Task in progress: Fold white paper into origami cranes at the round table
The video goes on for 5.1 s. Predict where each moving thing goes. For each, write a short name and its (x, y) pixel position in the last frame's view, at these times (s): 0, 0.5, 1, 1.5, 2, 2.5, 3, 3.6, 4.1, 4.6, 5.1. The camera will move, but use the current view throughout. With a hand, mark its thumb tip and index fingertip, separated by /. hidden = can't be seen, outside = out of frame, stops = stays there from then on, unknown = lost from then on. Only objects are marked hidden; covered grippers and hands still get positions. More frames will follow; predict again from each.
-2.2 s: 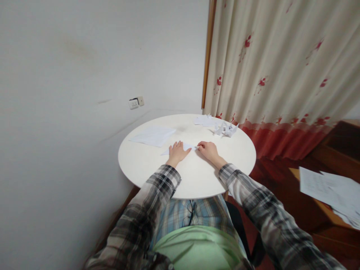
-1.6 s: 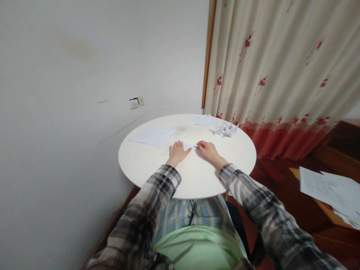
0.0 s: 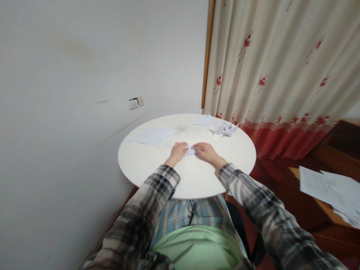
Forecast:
right hand: (199, 150)/(193, 147) (195, 155)/(188, 155) (193, 157)/(186, 155) (193, 157)/(186, 155) (190, 155)/(187, 150) (186, 157)/(189, 147) (190, 151)/(192, 151) (189, 154)/(188, 148) (189, 154)/(189, 147) (190, 152)/(191, 145) (193, 153)/(191, 147)

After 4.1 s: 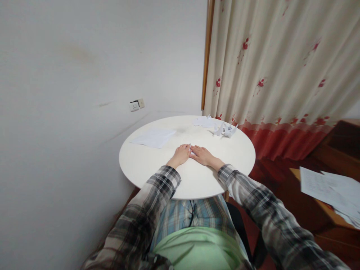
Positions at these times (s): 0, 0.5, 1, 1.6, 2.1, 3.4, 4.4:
left hand: (190, 150)/(191, 146) (190, 151)/(191, 146) (192, 148)/(190, 142) (193, 151)/(191, 140) (188, 151)/(190, 139) (190, 142)/(193, 139) (182, 135)/(191, 143)
right hand: (190, 156)/(189, 148) (191, 154)/(191, 147) (193, 154)/(191, 148) (194, 150)/(192, 146) (197, 151)/(192, 148) (199, 145)/(198, 141) (202, 147)/(198, 141)

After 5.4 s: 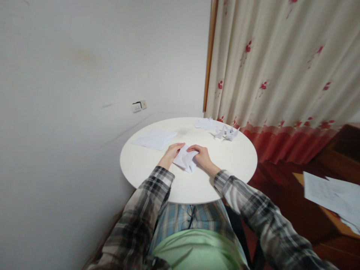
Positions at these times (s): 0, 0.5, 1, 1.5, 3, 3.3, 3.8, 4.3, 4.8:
folded white paper: (185, 158) (184, 160) (185, 158) (189, 158) (187, 149) (188, 150) (189, 156) (186, 155) (186, 154)
left hand: (186, 145)/(185, 145) (184, 146)/(183, 148) (183, 145)/(183, 146) (187, 146)/(186, 147) (177, 142)/(178, 142) (179, 144)/(180, 144) (180, 148)/(182, 147) (178, 147)/(179, 146) (176, 147)/(179, 145)
right hand: (197, 156)/(188, 151) (194, 155)/(186, 152) (192, 146)/(191, 143) (192, 148)/(192, 151) (198, 146)/(196, 146) (200, 144)/(198, 144) (193, 145)/(192, 145) (190, 157)/(190, 151) (188, 161)/(189, 150)

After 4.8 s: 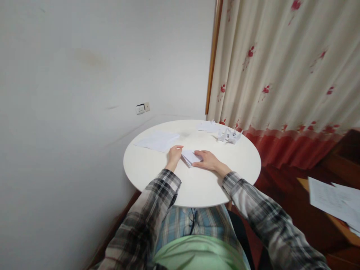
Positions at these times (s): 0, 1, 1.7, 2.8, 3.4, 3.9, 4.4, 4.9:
folded white paper: (190, 157) (197, 158) (196, 156) (195, 158) (196, 156) stops
left hand: (180, 150)/(183, 148) (196, 156)/(196, 151) (190, 152)/(190, 152) (184, 154)/(188, 154) (183, 153)/(188, 147) (194, 160)/(199, 160) (195, 160)/(202, 156) (195, 158)/(197, 156)
right hand: (192, 165)/(194, 153) (202, 154)/(200, 150) (204, 155)/(203, 155) (201, 157)/(200, 156) (202, 156)/(202, 154) (202, 155)/(202, 156) (205, 150)/(204, 151) (205, 152)/(203, 150)

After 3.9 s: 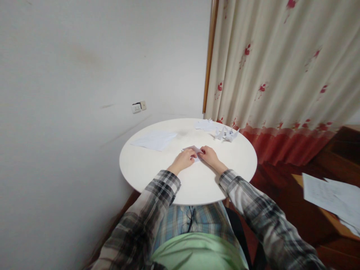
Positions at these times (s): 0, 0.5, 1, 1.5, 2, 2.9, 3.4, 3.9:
left hand: (192, 158)/(197, 158) (192, 158)/(199, 154) (192, 156)/(195, 154) (192, 156)/(195, 154) (191, 155)/(193, 149) stops
right hand: (200, 153)/(200, 154) (202, 148)/(201, 150) (203, 150)/(201, 149) (203, 149)/(202, 148) (202, 148)/(201, 145) (202, 152)/(196, 147) (203, 150)/(198, 148) (201, 152)/(196, 151)

